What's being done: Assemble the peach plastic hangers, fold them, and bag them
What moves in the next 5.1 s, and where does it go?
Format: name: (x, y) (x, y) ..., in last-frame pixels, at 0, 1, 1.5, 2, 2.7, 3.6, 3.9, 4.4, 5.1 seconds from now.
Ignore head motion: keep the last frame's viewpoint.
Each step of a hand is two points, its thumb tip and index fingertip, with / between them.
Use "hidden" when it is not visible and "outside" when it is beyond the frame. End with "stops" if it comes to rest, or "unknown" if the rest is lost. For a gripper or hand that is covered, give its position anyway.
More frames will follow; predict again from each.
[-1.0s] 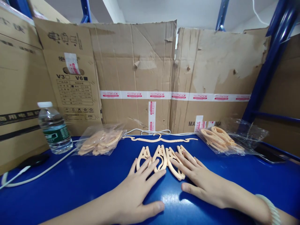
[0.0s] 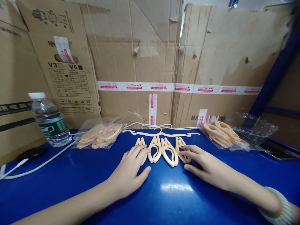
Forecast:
peach folding hanger: (161, 133) (161, 133) (161, 133) (160, 133) (167, 127) (164, 140) (162, 137) (160, 135) (161, 139)
left hand: (147, 166)/(152, 152) (141, 162)/(153, 154) (142, 166)/(155, 155) (142, 164)/(154, 157) (142, 162)/(152, 155) (148, 156)/(145, 138) (145, 153)/(148, 146) (144, 151)/(145, 145) (143, 149)/(140, 145)
right hand: (185, 166)/(178, 155) (185, 167)/(178, 155) (189, 145)/(186, 145) (182, 134)/(178, 134) (188, 130)/(186, 131) (191, 150)/(186, 151) (196, 147)/(187, 146) (199, 142)/(190, 138) (190, 145)/(188, 146)

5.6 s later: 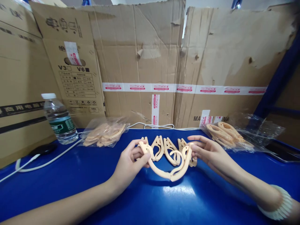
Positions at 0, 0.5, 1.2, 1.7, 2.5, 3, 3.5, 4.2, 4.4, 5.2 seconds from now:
peach folding hanger: (169, 166) (164, 169) (166, 164) (167, 167) (206, 154) (206, 156) (205, 153) (187, 134) (188, 137) (188, 137)
peach folding hanger: (189, 154) (189, 154) (189, 154) (189, 154) (189, 154) (189, 154) (190, 153) (174, 134) stops
peach folding hanger: (171, 150) (171, 150) (171, 150) (171, 150) (171, 150) (171, 150) (172, 154) (162, 137) stops
peach folding hanger: (157, 148) (157, 148) (157, 148) (157, 148) (157, 148) (157, 148) (157, 150) (153, 134) stops
peach folding hanger: (144, 144) (144, 144) (144, 144) (144, 144) (144, 144) (144, 144) (140, 151) (140, 134) stops
clear plastic bag: (106, 129) (106, 129) (106, 129) (106, 129) (106, 129) (106, 129) (106, 129) (106, 129) (103, 128) (177, 166)
left hand: (153, 153)/(147, 144) (157, 157)/(149, 150) (157, 162)/(158, 155) (159, 172)/(164, 159) (157, 175)/(162, 163) (157, 175)/(165, 160) (172, 178)/(165, 152) (156, 146)/(158, 132) (134, 131)/(135, 118) (160, 187)/(165, 201)
right hand: (190, 145)/(188, 140) (180, 172)/(169, 161) (182, 174)/(169, 156) (184, 172)/(169, 161) (203, 147)/(203, 151) (205, 147)/(201, 145) (177, 174)/(171, 151) (167, 149)/(165, 135) (173, 158)/(168, 151) (190, 135)/(184, 132)

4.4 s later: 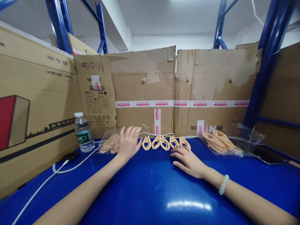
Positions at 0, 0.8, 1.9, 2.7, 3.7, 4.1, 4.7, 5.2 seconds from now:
peach folding hanger: (185, 144) (185, 144) (185, 144) (185, 144) (187, 147) (200, 159) (190, 199) (186, 187)
clear plastic bag: (116, 137) (177, 168) (171, 171) (170, 172) (174, 174) stops
left hand: (142, 140)/(142, 129) (163, 179)/(167, 188) (155, 154)/(158, 150) (170, 191)/(174, 162) (171, 191)/(182, 196) (173, 193)/(183, 196) (179, 197)/(169, 202) (181, 201)/(171, 205)
right hand: (173, 160)/(169, 155) (185, 142)/(181, 139) (167, 184)/(157, 163) (170, 177)/(164, 159) (193, 148)/(182, 144) (213, 159)/(204, 159) outside/(200, 217) (201, 215)/(184, 204)

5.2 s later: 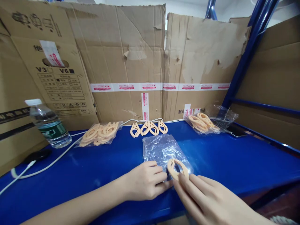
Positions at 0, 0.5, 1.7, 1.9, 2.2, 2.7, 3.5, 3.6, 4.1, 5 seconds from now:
peach folding hanger: (178, 171) (171, 147) stops
peach folding hanger: (163, 128) (163, 128) (182, 136) (179, 176) (166, 170) (177, 170) (156, 149) (155, 146) (151, 149) (151, 149)
left hand: (172, 182)/(163, 186) (172, 184)/(165, 186) (156, 172)/(158, 174) (156, 169)/(158, 172) (153, 162)/(154, 166) (167, 184)/(166, 174) (181, 201)/(179, 182) (180, 200)/(179, 181) (177, 193)/(178, 181) (173, 188)/(178, 181)
right hand: (192, 194)/(175, 185) (168, 166)/(170, 169) (195, 138)/(189, 137) (209, 183)/(193, 179) (179, 196)/(166, 188) (194, 193)/(178, 180) (153, 168)/(156, 167) (152, 166)/(154, 164) (154, 163)/(149, 161) (153, 125)/(146, 123)

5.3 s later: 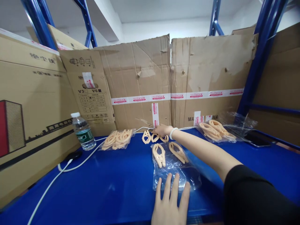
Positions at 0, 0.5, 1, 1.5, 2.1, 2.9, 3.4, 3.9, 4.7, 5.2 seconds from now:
peach folding hanger: (164, 137) (164, 137) (164, 137) (164, 137) (164, 137) (163, 136) (167, 134) (184, 173) (159, 152) (159, 151)
peach folding hanger: (156, 133) (158, 130) (191, 158) (179, 162) (177, 155) (168, 151) stops
left hand: (184, 197)/(188, 183) (199, 223)/(192, 189) (173, 187)/(175, 174) (167, 182)/(172, 161) (162, 183)/(171, 161) (160, 186)/(169, 171) (162, 184)/(169, 165) (163, 184)/(168, 162) (161, 183)/(164, 161) (161, 182)/(164, 160)

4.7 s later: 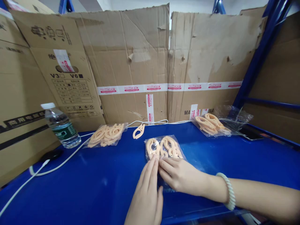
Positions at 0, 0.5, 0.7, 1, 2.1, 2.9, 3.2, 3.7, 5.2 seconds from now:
peach folding hanger: (154, 149) (154, 149) (153, 150) (153, 150) (153, 150) (153, 150) (153, 150) (156, 155) (174, 190)
peach folding hanger: (139, 131) (139, 131) (139, 131) (139, 131) (154, 134) (168, 146) (168, 148) (173, 152) (199, 184)
clear plastic bag: (167, 162) (167, 162) (166, 162) (169, 162) (171, 164) (171, 163) (172, 163) (171, 158) (195, 186)
left hand: (156, 184)/(160, 160) (157, 184)/(160, 159) (158, 185)/(162, 160) (160, 185)/(164, 167) (160, 186)/(164, 163) (159, 185)/(165, 160) (159, 188)/(164, 164) (154, 181)/(161, 184) (164, 191)/(169, 192)
right hand: (162, 172)/(160, 170) (165, 172)/(165, 167) (170, 171)/(172, 169) (175, 158)/(181, 161) (162, 134)/(160, 134) (167, 162)/(163, 159) (182, 162)/(172, 156) (197, 169)/(200, 174) (234, 178)/(223, 180)

